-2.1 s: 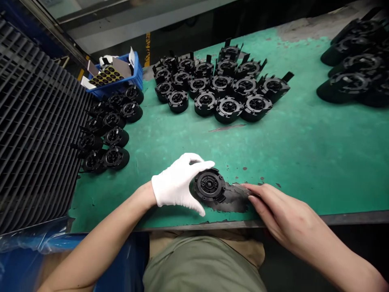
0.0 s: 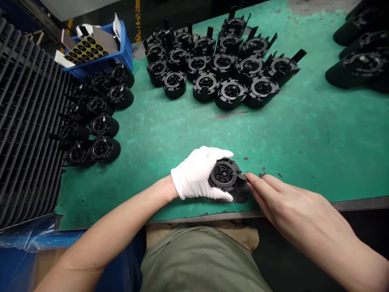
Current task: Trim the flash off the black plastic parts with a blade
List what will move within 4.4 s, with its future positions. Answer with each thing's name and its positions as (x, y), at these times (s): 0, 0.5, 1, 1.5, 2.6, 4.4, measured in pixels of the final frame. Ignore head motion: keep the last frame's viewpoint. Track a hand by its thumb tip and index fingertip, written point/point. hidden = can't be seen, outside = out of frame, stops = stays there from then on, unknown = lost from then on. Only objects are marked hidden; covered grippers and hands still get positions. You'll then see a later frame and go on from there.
round black plastic part: (225, 175) (223, 174) (225, 175) (217, 168) (218, 168) (222, 170)
slim metal trimming blade: (247, 179) (243, 177) (243, 177) (245, 179) (236, 176) (244, 174)
left hand: (235, 209)/(233, 160) (234, 208)/(233, 159) (232, 209)/(233, 158) (233, 194)/(213, 149) (232, 188)/(217, 156) (218, 185)/(237, 150)
right hand: (257, 190)/(247, 184) (264, 186)/(247, 183) (271, 186)/(241, 179) (253, 189)/(242, 175) (261, 184)/(241, 178) (268, 183)/(238, 171)

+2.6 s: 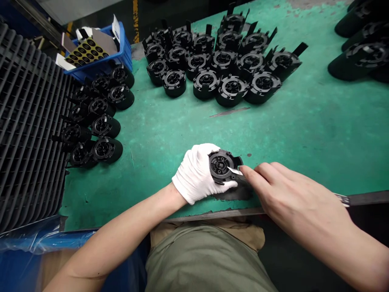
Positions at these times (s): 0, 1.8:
left hand: (236, 185)/(220, 153) (221, 183)/(240, 147)

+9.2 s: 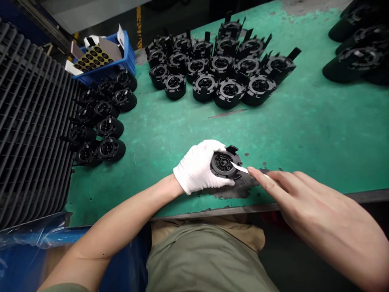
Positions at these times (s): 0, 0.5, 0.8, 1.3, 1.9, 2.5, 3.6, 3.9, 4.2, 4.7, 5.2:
round black plastic part: (224, 164) (233, 162) (234, 163) (234, 163) (224, 165) (224, 165) (226, 165) (228, 166) (223, 162) (250, 103) (251, 125)
slim metal trimming blade: (247, 170) (262, 168) (255, 168) (268, 163) (254, 172) (252, 172) (251, 177) (274, 171) (251, 165) (263, 140) (284, 142)
left hand: (237, 188)/(225, 153) (230, 182)/(248, 143) (232, 180)/(245, 143) (230, 178)/(244, 141) (234, 194)/(225, 144) (235, 188)/(225, 149) (235, 187)/(226, 153) (244, 196)/(225, 142) (238, 183)/(222, 147) (178, 152)/(168, 137) (200, 173)/(194, 150)
right hand: (285, 195)/(251, 166) (277, 182)/(259, 164) (300, 180)/(254, 165) (287, 167)/(260, 160) (270, 184)/(249, 164) (290, 191)/(254, 161) (277, 187)/(247, 171) (267, 177)/(257, 169) (241, 166)/(239, 153) (251, 134)/(238, 132) (259, 137)/(258, 143)

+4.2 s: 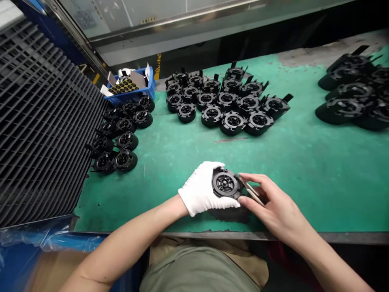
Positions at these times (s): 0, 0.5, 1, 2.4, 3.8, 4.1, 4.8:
round black plastic part: (226, 184) (250, 136) (251, 155) (229, 190) (223, 191) stops
slim metal trimming blade: (251, 191) (261, 169) (279, 173) (263, 193) (237, 202) (252, 199) (245, 193)
left hand: (239, 207)/(225, 169) (185, 170)/(176, 155) (203, 192)/(198, 169) (243, 221)/(231, 170) (226, 213)/(228, 162) (226, 213)/(229, 163) (232, 223)/(234, 172)
right hand: (242, 190)/(240, 177) (251, 162)/(240, 159) (257, 166)/(257, 170) (261, 197)/(253, 188) (249, 198)/(228, 184) (252, 195)/(241, 194) (277, 206)/(241, 188)

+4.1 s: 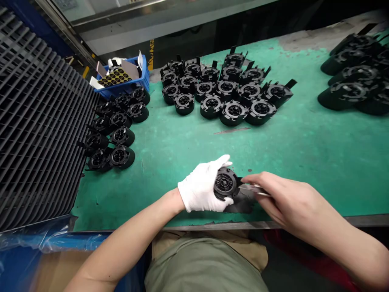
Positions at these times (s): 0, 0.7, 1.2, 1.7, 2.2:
round black plastic part: (225, 183) (224, 185) (224, 185) (215, 180) (214, 181)
slim metal trimming blade: (255, 189) (247, 184) (246, 185) (247, 177) (239, 181)
left hand: (229, 204)/(230, 155) (235, 214)/(236, 163) (235, 209)/(235, 162) (213, 183)/(218, 155) (227, 204)/(217, 161)
right hand: (255, 186)/(244, 185) (280, 195)/(243, 179) (279, 193)/(245, 184) (261, 184)/(243, 173) (262, 194)/(236, 177)

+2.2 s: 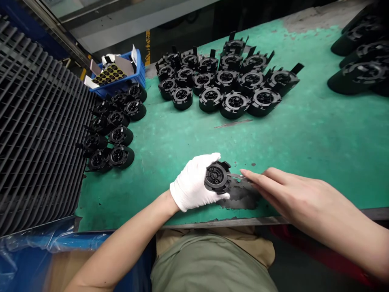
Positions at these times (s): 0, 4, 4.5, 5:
round black plastic part: (216, 178) hidden (198, 173) (207, 170)
slim metal trimming blade: (243, 177) (232, 169) (235, 165) (227, 159)
right hand: (268, 190)/(240, 172) (232, 174)/(231, 169) (237, 170)/(231, 163) (243, 169)/(234, 161)

